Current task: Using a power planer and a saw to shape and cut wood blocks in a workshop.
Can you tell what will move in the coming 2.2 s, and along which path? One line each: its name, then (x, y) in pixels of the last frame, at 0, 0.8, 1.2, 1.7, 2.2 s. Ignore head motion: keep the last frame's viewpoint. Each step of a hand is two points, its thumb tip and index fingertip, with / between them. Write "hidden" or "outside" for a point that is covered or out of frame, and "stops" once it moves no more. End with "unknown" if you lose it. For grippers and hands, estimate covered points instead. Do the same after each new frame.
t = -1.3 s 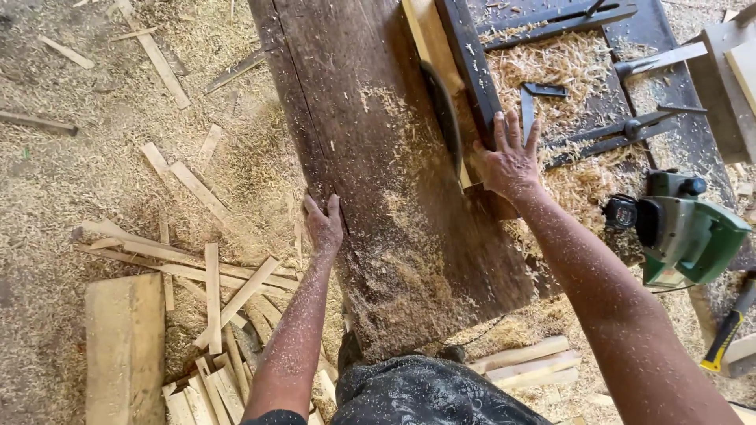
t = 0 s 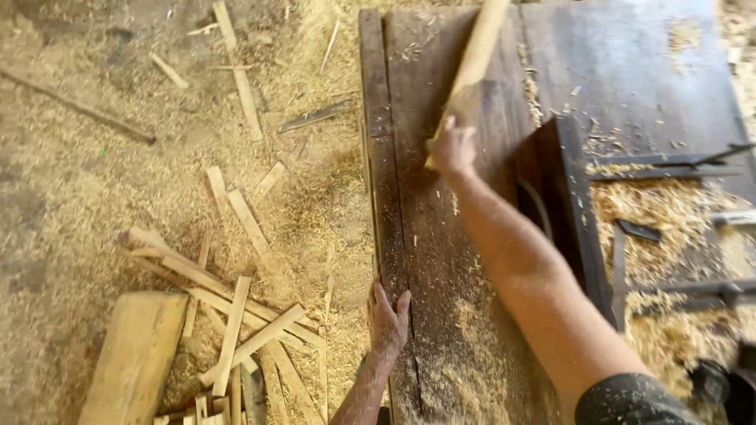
long pale wood block: (471, 74) (529, 406) stops
left hand: (408, 292)/(375, 280) outside outside outside outside
right hand: (441, 143)/(456, 116) outside outside outside outside

